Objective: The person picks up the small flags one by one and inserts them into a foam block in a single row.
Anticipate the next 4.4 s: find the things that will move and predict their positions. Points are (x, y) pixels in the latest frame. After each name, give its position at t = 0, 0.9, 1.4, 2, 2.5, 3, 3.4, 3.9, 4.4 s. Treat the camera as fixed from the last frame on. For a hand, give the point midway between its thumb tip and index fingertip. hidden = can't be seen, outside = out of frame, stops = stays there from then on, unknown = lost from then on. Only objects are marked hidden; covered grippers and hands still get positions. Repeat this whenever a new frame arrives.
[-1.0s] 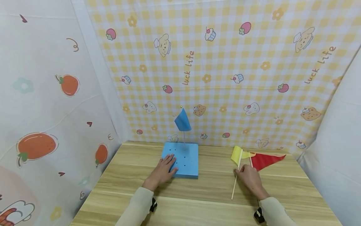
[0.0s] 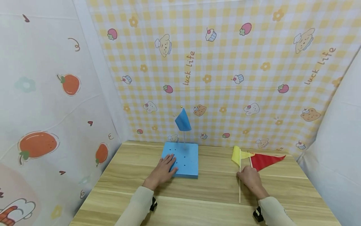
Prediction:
small yellow flag on a wooden stick: (239, 161) (236, 160) (236, 159) (235, 157) (235, 156) (236, 154) (236, 150) (238, 146) (240, 139)
right hand: (241, 178) (241, 178) (240, 176) (240, 171) (239, 170) (238, 169) (238, 167) (237, 165) (238, 161)

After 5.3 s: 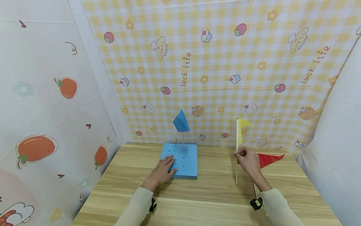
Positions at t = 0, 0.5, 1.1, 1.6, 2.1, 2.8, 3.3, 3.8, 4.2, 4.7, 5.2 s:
small yellow flag on a wooden stick: (239, 136) (240, 133) (240, 131) (239, 128) (236, 127) (233, 126) (230, 124) (226, 123) (223, 121) (217, 119) (211, 118)
right hand: (235, 155) (234, 153) (233, 150) (232, 147) (229, 145) (225, 143) (221, 140) (217, 139) (214, 138) (209, 137) (205, 136)

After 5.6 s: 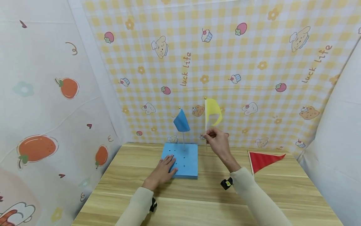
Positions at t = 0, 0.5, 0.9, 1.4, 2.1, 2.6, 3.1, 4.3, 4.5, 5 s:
small yellow flag on a wooden stick: (208, 117) (205, 116) (202, 116) (200, 117) (197, 119) (194, 120) (193, 121) (188, 121) stops
right hand: (203, 136) (200, 135) (198, 136) (195, 136) (192, 136) (189, 137) (186, 137) (183, 136) stops

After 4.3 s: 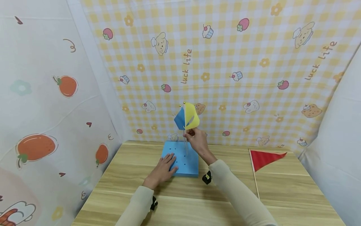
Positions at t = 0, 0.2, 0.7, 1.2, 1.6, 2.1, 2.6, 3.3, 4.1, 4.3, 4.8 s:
small yellow flag on a wooden stick: (189, 120) (188, 119) (188, 120) (187, 121) (187, 122) (188, 123) (187, 125) stops
right hand: (183, 134) (182, 134) (182, 135) (181, 136) (181, 136) (181, 137) (181, 139) stops

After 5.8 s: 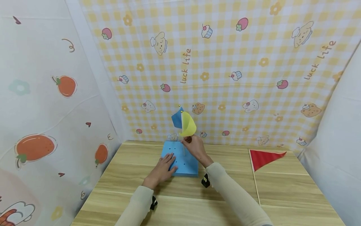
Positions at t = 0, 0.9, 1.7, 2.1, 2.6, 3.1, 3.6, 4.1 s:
right hand: (181, 142) (184, 142) (189, 143) (192, 143) (196, 144) (201, 145) (207, 146) (212, 148)

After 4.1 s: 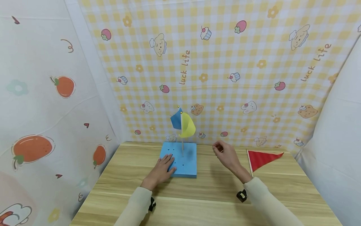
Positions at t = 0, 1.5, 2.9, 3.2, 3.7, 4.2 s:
right hand: (211, 148) (234, 153) (250, 160) (252, 162) (256, 165) (257, 171)

